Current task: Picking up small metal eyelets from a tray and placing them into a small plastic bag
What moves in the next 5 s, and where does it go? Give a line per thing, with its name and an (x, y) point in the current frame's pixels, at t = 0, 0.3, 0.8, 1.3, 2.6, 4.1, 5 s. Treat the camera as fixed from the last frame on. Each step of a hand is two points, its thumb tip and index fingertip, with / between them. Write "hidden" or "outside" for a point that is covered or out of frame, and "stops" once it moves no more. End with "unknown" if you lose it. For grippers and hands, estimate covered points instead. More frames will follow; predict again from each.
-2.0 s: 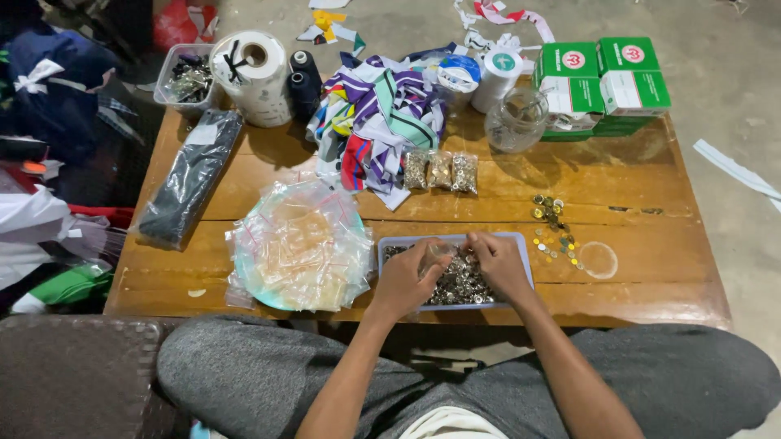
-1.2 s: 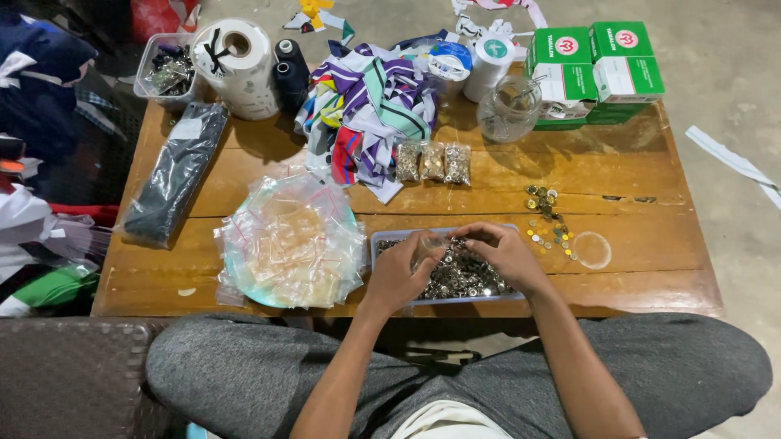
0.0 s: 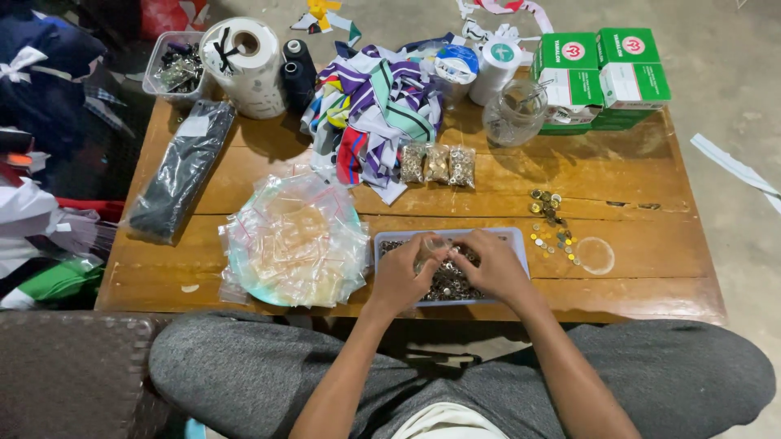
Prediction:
right hand: (451, 257)/(450, 245) (461, 266)/(450, 255) (466, 252)/(457, 248) (458, 255)/(456, 249) (473, 267)/(460, 254) (474, 260)/(457, 233) (451, 263)/(448, 250)

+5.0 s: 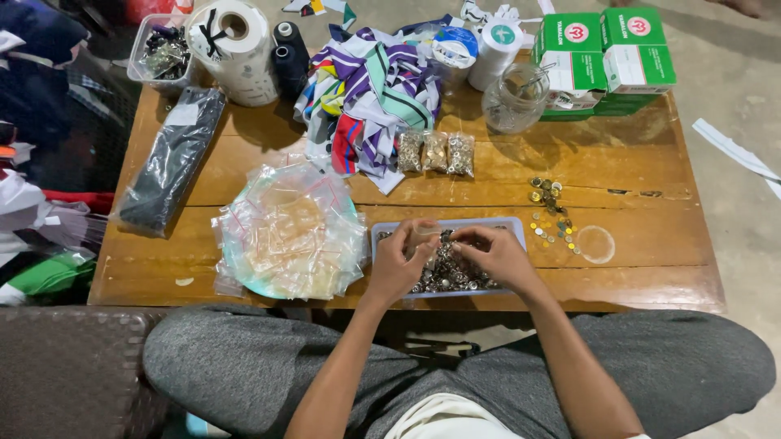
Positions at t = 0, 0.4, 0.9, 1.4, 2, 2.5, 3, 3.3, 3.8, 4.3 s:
right hand: (451, 255)/(448, 241) (452, 263)/(458, 249) (464, 256)/(461, 244) (458, 261)/(456, 251) (453, 262)/(456, 251) (461, 255)/(448, 245) (453, 264)/(446, 250) (460, 263)/(451, 250) (458, 263)/(459, 257) (459, 265)/(457, 254)

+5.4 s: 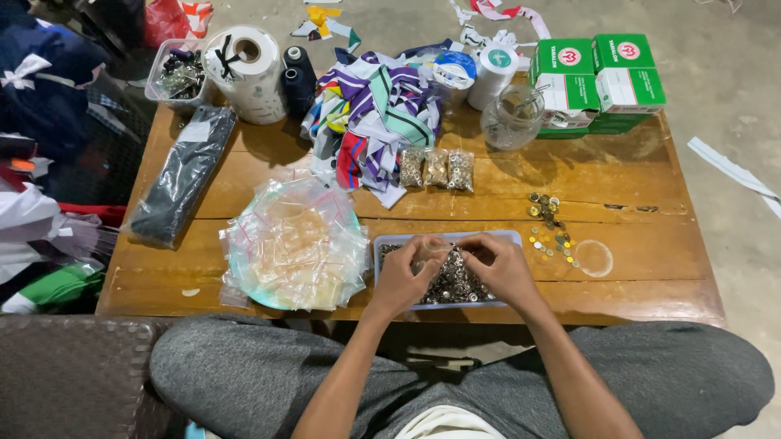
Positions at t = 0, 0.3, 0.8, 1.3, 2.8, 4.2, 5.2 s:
left hand: (440, 261)/(443, 248) (449, 264)/(452, 250) (451, 268)/(445, 243) (450, 270)/(442, 242) (438, 259)/(442, 245) (456, 272)/(449, 251) (453, 272)/(448, 253)
right hand: (461, 257)/(457, 244) (465, 251)/(463, 242) (478, 249)/(468, 236) (470, 251)/(464, 243) (467, 271)/(460, 257) (453, 264)/(454, 251) (460, 253)/(462, 241)

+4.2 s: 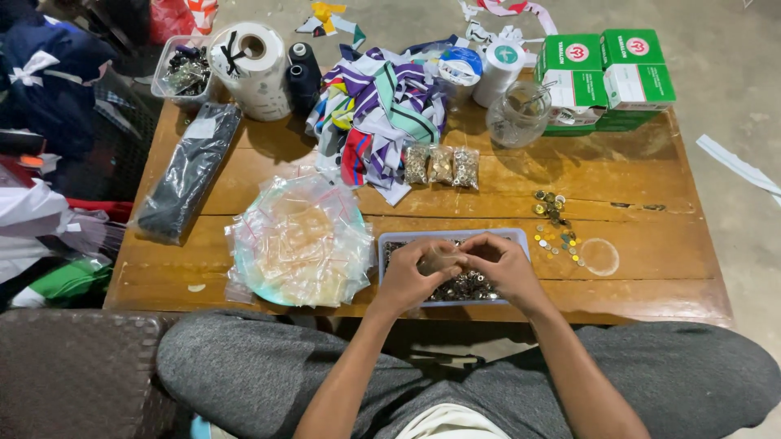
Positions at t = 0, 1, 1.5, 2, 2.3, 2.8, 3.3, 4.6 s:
left hand: (461, 269)/(454, 247) (458, 269)/(453, 250) (458, 263)/(453, 247) (457, 260)/(452, 239) (459, 265)/(450, 242) (458, 272)/(453, 244) (454, 263)/(447, 231) (446, 263)/(444, 244)
right hand: (458, 260)/(459, 248) (465, 250)/(467, 238) (467, 254)/(462, 243) (464, 263)/(460, 252) (467, 246)/(462, 240) (483, 248)/(474, 236) (478, 256)/(469, 244) (474, 249)/(468, 239)

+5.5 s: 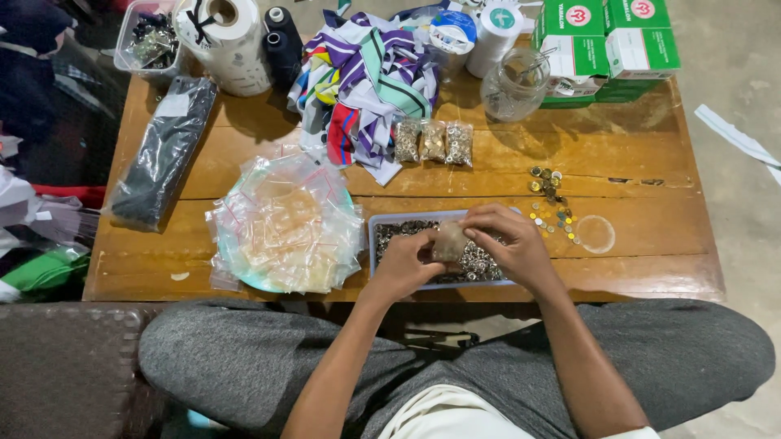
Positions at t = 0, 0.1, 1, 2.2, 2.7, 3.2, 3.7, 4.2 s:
small clear plastic bag: (448, 241) (449, 237) (434, 227) (424, 235) stops
left hand: (449, 265)/(451, 240) (444, 260)/(448, 242) (446, 250)/(435, 230) (431, 230)/(430, 225) stops
right hand: (466, 232)/(462, 225) (473, 226)/(467, 215) (467, 251)/(458, 243) (469, 238)/(460, 231) (459, 250)/(453, 237) stops

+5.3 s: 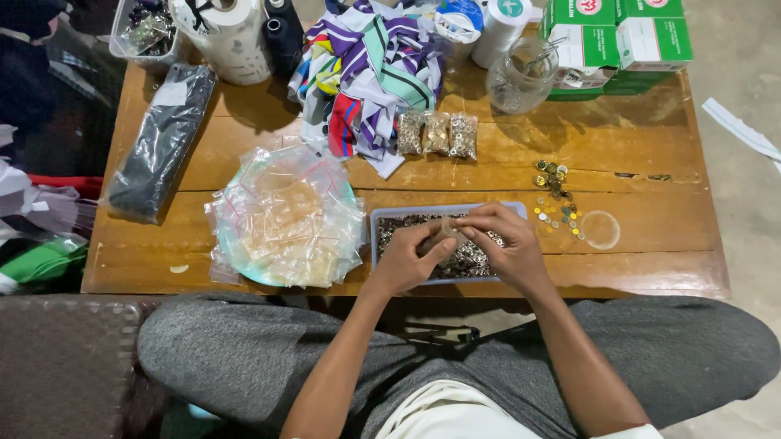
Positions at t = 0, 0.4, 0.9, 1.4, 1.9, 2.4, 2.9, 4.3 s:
small clear plastic bag: (444, 237) (438, 224) (436, 219) (449, 236) (424, 224) (418, 221) (421, 222) (449, 231)
left hand: (453, 237)/(457, 229) (448, 243)/(439, 216) (449, 242)/(436, 222) (451, 250)/(448, 228) (429, 221)/(426, 228) (420, 216)/(421, 219) (425, 216)/(427, 219) (456, 235)/(453, 220)
right hand: (463, 229)/(457, 222) (469, 239)/(463, 229) (472, 238)/(464, 233) (470, 231)/(465, 222) (440, 263)/(430, 246) (467, 246)/(458, 227) (468, 247)/(455, 227) (473, 226)/(477, 214)

